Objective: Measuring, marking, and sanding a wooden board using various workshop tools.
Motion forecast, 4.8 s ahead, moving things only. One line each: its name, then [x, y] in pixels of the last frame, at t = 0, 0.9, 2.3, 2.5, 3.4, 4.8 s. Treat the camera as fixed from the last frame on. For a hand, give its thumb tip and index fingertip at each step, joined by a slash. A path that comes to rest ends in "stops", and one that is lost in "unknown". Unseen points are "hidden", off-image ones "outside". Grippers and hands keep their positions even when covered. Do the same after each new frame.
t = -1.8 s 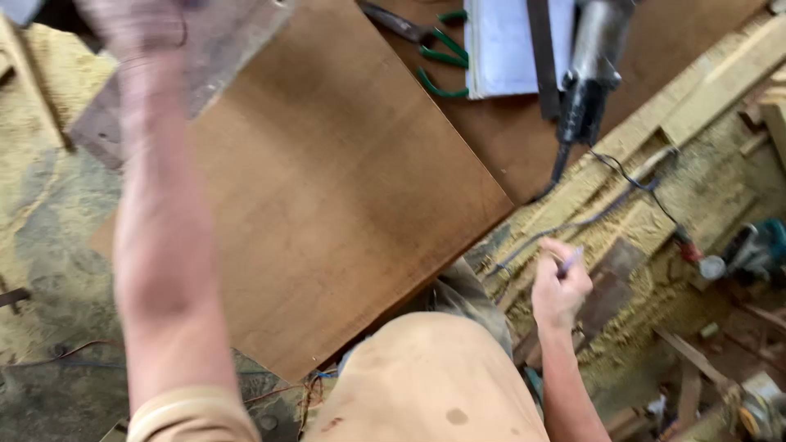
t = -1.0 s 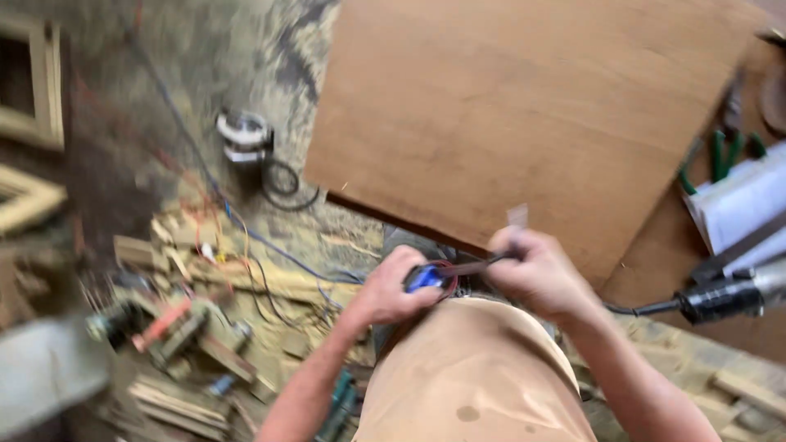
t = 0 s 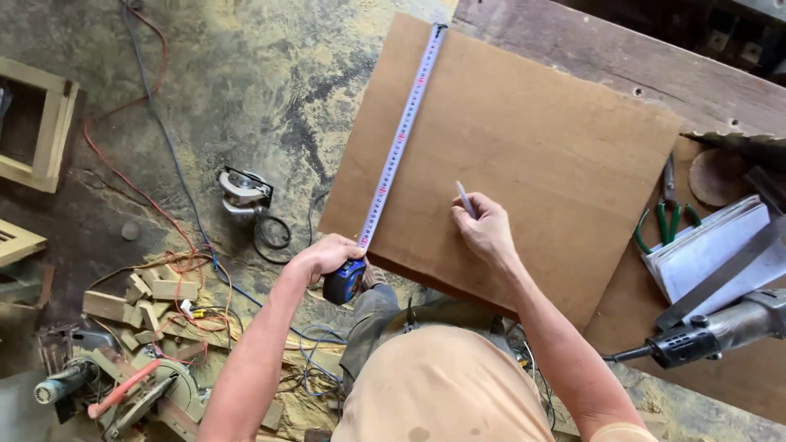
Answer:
blue tape measure: [344, 280] [329, 322] [520, 397] [521, 399] [532, 404] [315, 206]
silver pen: [465, 200] [479, 196] [635, 277] [637, 277] [636, 278] [619, 282]
left hand: [368, 255]/[368, 262] [349, 289]/[348, 305] [545, 370]/[541, 381] [537, 367]/[539, 383] [547, 370]/[551, 388] [334, 185]/[337, 175]
right hand: [457, 212]/[455, 206] [464, 207]/[462, 202] [610, 274]/[611, 272] [610, 274]/[611, 275] [605, 274]/[610, 275] [592, 271]/[604, 284]

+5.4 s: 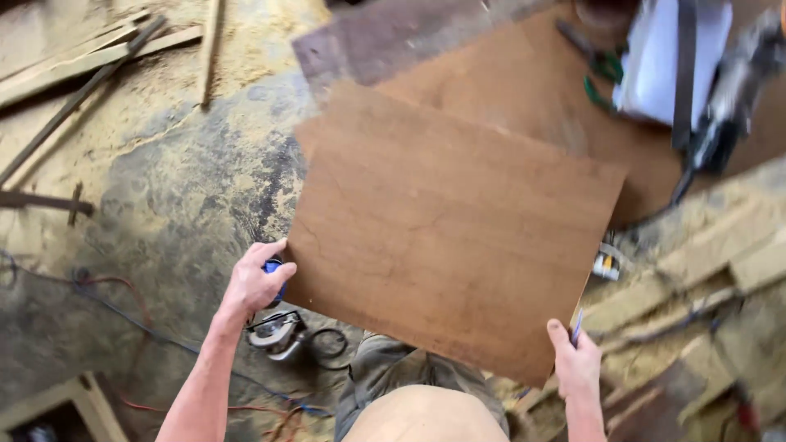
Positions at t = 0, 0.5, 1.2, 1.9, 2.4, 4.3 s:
rectangular plywood board: [445, 233] [441, 271] [437, 194] [436, 232] [467, 194] [438, 191]
blue tape measure: [273, 277] [212, 316] [271, 165] [380, 129] [418, 71] [369, 51]
silver pen: [577, 328] [578, 383] [577, 311] [403, 390] [432, 350] [430, 60]
angle grinder with orange sanding disc: [733, 92] [733, 92] hidden hidden hidden [748, 173]
left hand: [290, 269]/[289, 242] [234, 293]/[234, 283] [297, 152]/[301, 151] [415, 118]/[417, 98] [419, 78]/[447, 45] [339, 248]/[323, 229]
right hand: [551, 325]/[550, 332] [559, 369]/[559, 374] [561, 296]/[568, 303] [396, 388]/[401, 378] [422, 355]/[433, 335] [707, 149]/[708, 162]

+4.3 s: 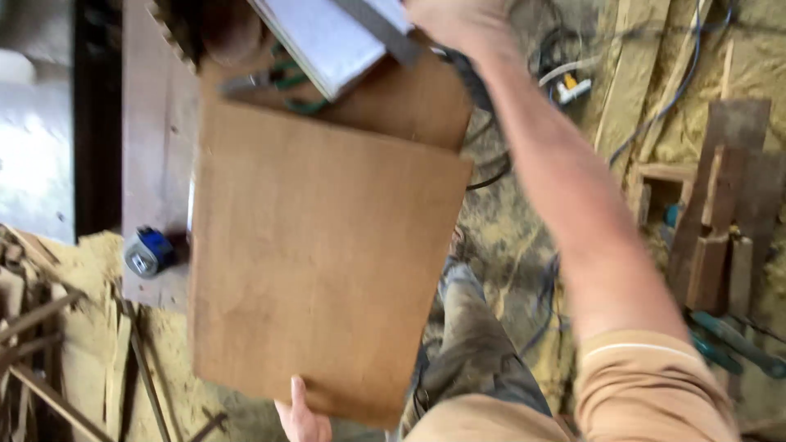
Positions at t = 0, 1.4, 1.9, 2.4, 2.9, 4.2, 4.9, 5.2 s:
rectangular plywood board: [319, 258] [307, 224] stops
angle grinder with orange sanding disc: [452, 37] outside [436, 434] [431, 430] [436, 413] [452, 365] [432, 418] [425, 437]
left hand: [296, 382]/[279, 374] outside [371, 310]/[352, 277] [373, 314]/[353, 282] [373, 315]/[353, 283] [372, 320]/[353, 284] [371, 319]/[353, 282] [371, 309]/[351, 280]
right hand: [425, 23]/[446, 23] outside [433, 434]/[421, 425] [426, 427]/[416, 420] [430, 410]/[421, 402] [448, 358]/[438, 355] [427, 411]/[417, 406] [420, 431]/[411, 426]

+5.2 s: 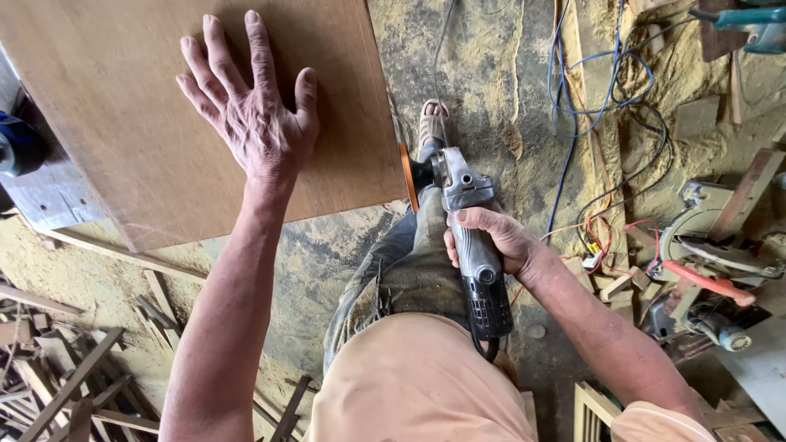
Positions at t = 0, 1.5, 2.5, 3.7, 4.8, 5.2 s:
angle grinder with orange sanding disc: [472, 231] outside outside [452, 16] [455, 146] outside
left hand: [310, 67]/[252, 19] outside outside outside outside outside
right hand: [460, 219]/[450, 226] outside outside outside/[424, 24] [440, 126]/[431, 143] outside

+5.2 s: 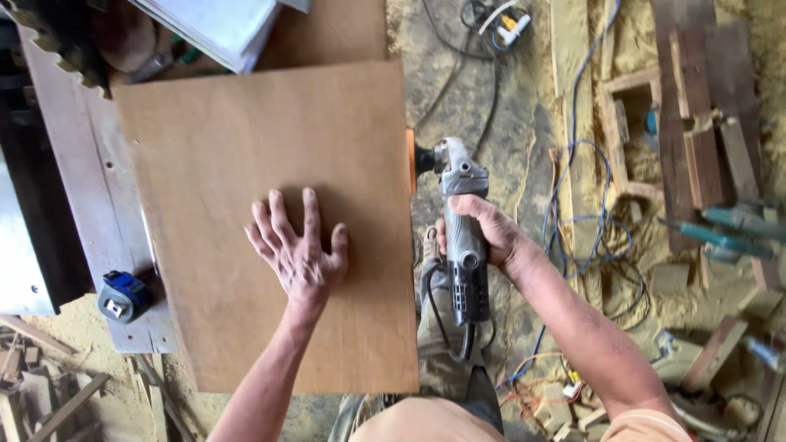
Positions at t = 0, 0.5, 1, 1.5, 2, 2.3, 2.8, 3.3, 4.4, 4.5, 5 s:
rectangular plywood board: [276, 233] [276, 233] [276, 233] [276, 233] [276, 233] [276, 233] [276, 233] [303, 228] [311, 307] [310, 294] [308, 287]
angle grinder with orange sanding disc: [465, 225] [468, 149] [473, 206] [473, 348] [476, 437] outside outside [620, 360] [602, 376] [604, 374] [580, 382]
left hand: [344, 227]/[311, 192] [347, 230]/[314, 193] [347, 225]/[314, 191] [346, 215]/[309, 187] [340, 215]/[333, 220] [306, 370]/[286, 334] [332, 433]/outside [435, 378]/[418, 342] outside/[271, 440] outside/[268, 428] [296, 421]/[276, 374]
right hand: [450, 205]/[442, 215] [453, 128]/[445, 137] [460, 183]/[447, 193] [462, 332]/[449, 331] [471, 424]/[456, 418] outside/[515, 429] outside/[558, 440] [632, 353]/[600, 334] [604, 369]/[583, 354] [604, 361]/[585, 349] [570, 372]/[552, 364]

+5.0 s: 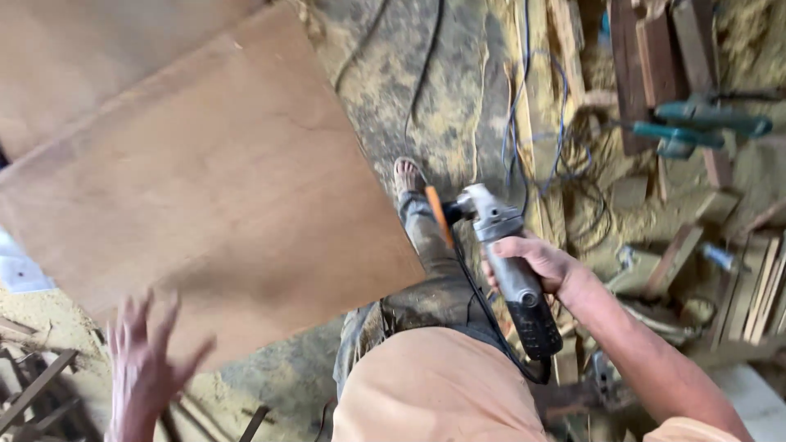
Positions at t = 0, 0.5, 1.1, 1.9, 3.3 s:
rectangular plywood board: [209, 196] [238, 199] [231, 174] [213, 169] [190, 186]
angle grinder with orange sanding disc: [510, 264] [493, 305] [470, 261] [438, 186] [410, 103]
left hand: [214, 338]/[177, 288] [235, 29]/[211, 17] [234, 31]/[200, 4] [232, 25]/outside [230, 32]/[188, 2]
right hand: [497, 254]/[484, 253] [477, 296]/[470, 297] [453, 254]/[448, 257] [415, 176]/[409, 179] [395, 96]/[389, 111]

